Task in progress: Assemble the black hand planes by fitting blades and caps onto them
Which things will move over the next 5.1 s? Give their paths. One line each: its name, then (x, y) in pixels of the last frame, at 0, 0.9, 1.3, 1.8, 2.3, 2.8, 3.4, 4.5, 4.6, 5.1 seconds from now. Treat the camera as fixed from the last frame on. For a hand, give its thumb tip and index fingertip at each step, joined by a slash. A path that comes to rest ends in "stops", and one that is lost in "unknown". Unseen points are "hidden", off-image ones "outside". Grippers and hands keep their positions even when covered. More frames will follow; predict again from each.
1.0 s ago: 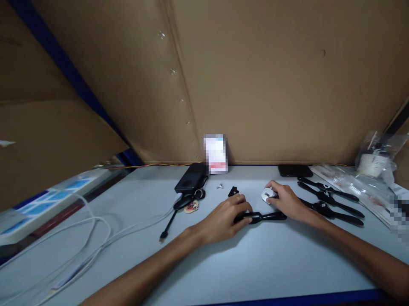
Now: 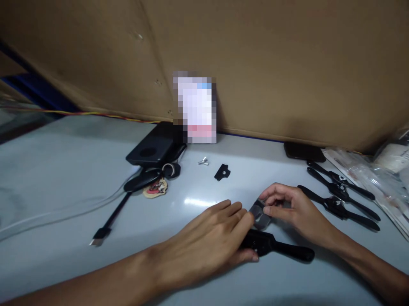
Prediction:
black hand plane body: (260, 242) (256, 228) (256, 228) (266, 224) (268, 226) (256, 228) (255, 230) (265, 227) (264, 228) (259, 233)
slotted steel blade: (259, 214) (256, 234) (255, 237) (259, 235) (259, 237) (255, 237) (252, 242) hidden hidden hidden
small black plane cap: (222, 173) (222, 173) (222, 173) (222, 173) (254, 175) (260, 218) (253, 233) (257, 237) (258, 237) (252, 239)
silver thumb screw: (204, 161) (204, 161) (204, 161) (204, 161) (204, 161) (204, 161) (204, 161) (257, 186) (268, 223) hidden
left hand: (262, 254)/(244, 239) (255, 245)/(246, 225) (252, 252)/(245, 227) (259, 257)/(248, 222) (257, 257)/(248, 224) (251, 251)/(243, 229) (251, 252)/(243, 231) (255, 251)/(246, 226) (252, 250)/(245, 227) (253, 249)/(243, 232)
right hand: (262, 209)/(259, 203) (264, 241)/(247, 226) (265, 247)/(253, 227) (251, 176)/(250, 175) (248, 180)/(255, 182) (263, 217)/(264, 220) (260, 229)/(265, 233) (260, 183)/(264, 195) (274, 215)/(279, 231) (261, 239)/(260, 243)

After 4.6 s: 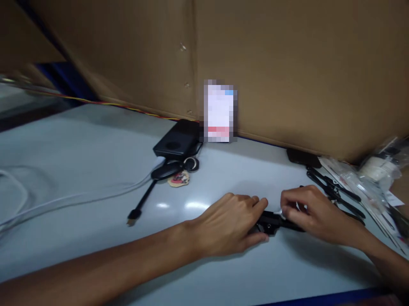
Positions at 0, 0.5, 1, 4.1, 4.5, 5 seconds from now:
black hand plane body: (269, 223) (264, 225) (260, 219) (259, 225) (264, 226) (261, 223)
small black plane cap: (269, 226) (264, 228) hidden hidden (264, 228) (259, 227)
silver thumb screw: (279, 212) hidden hidden hidden (268, 226) (269, 224)
right hand: (285, 206)/(290, 218) (273, 227)/(271, 230) (274, 226)/(267, 234) (268, 224)/(262, 233) (274, 225)/(262, 227) (271, 223)/(267, 241)

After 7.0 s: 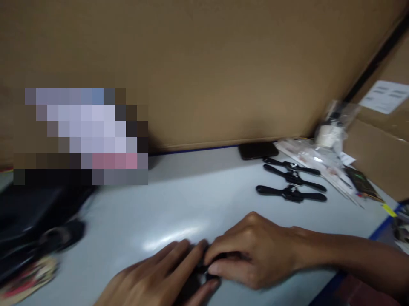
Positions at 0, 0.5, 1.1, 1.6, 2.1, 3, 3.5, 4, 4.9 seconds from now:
black hand plane body: (202, 268) (205, 266) (208, 265) (213, 259) (217, 258) (206, 260) (208, 237) (211, 219) (245, 177)
small black plane cap: hidden hidden (208, 272) (214, 265) (216, 266) (206, 266) (209, 242) (212, 223) (238, 189)
silver thumb screw: (206, 272) (209, 272) (212, 272) (215, 261) (216, 262) (212, 266) (210, 242) (209, 223) (238, 188)
black hand plane body: (291, 167) (291, 167) (291, 167) (291, 167) (291, 167) (291, 167) (293, 165) (294, 166) (298, 155)
small black plane cap: hidden (294, 168) (294, 168) (294, 168) (294, 168) (294, 168) hidden hidden (300, 157)
silver thumb screw: (293, 165) (293, 165) (293, 165) (293, 165) (293, 165) (293, 165) hidden hidden (297, 154)

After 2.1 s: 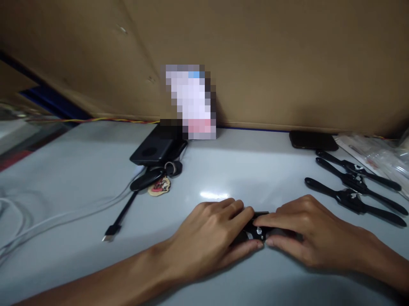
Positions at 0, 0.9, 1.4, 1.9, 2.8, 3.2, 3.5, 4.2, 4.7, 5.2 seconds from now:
black hand plane body: (258, 227) (249, 225) (253, 207) (256, 193) (292, 166) stops
small black plane cap: (258, 233) (250, 229) (254, 211) (257, 197) (283, 175) (292, 167) stops
silver thumb screw: (259, 230) (255, 231) (255, 212) (255, 196) (284, 173) (295, 165) stops
black hand plane body: (355, 169) (355, 169) (354, 167) (354, 169) (366, 155) (305, 192) (280, 213) (271, 217) (272, 216) (274, 214)
slotted steel blade: hidden hidden hidden hidden hidden (304, 203) (280, 227) (271, 235) (270, 233) (272, 229)
small black plane cap: (356, 171) (356, 171) hidden hidden (371, 158) (310, 199) (282, 223) (271, 227) (272, 225) (274, 224)
silver thumb screw: (359, 167) (359, 167) hidden hidden (371, 155) (308, 197) (280, 219) (272, 224) stops
right hand: (267, 237)/(259, 239) (256, 238)/(261, 227) (353, 168)/(355, 169) (349, 175)/(353, 170) (360, 165)/(366, 157) (304, 204)/(308, 188) (273, 230)/(278, 208) (284, 228)/(274, 210) (285, 227)/(274, 212) (281, 225)/(287, 221)

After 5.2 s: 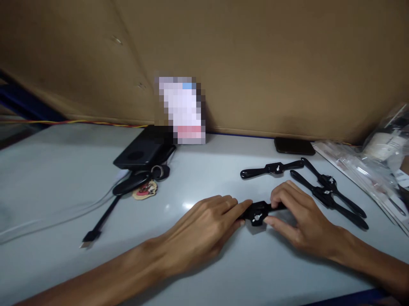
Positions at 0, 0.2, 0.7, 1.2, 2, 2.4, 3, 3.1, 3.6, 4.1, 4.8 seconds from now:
slotted steel blade: (256, 224) (255, 226) (252, 228) (254, 224) (246, 222) (246, 221) (247, 223) (249, 223) (249, 221) (249, 222) (246, 221)
left hand: (240, 217)/(254, 206) (238, 225)/(253, 211) (236, 223)/(251, 208) (240, 222)/(251, 201) (246, 223)/(249, 205) stops
right hand: (264, 219)/(269, 216) (253, 223)/(267, 228) (263, 218)/(261, 225) (258, 229)/(259, 206) (266, 217)/(254, 220) (270, 218)/(252, 222) (273, 214)/(252, 221) (274, 214)/(252, 218) (274, 212)/(252, 217) (261, 214)/(254, 210) (263, 219)/(251, 222)

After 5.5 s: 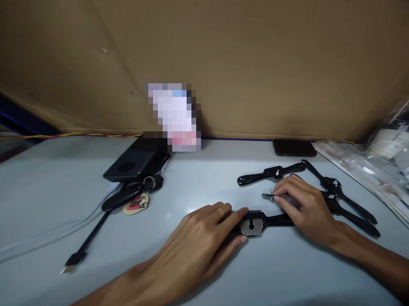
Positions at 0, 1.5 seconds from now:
black hand plane body: (254, 219) (222, 195)
slotted steel blade: (252, 227) (273, 221)
small black plane cap: (270, 197) (282, 202)
silver thumb screw: (272, 196) (283, 200)
left hand: (242, 231)/(250, 213) (213, 206)/(210, 192)
right hand: (279, 193)/(276, 201) (309, 179)/(287, 184)

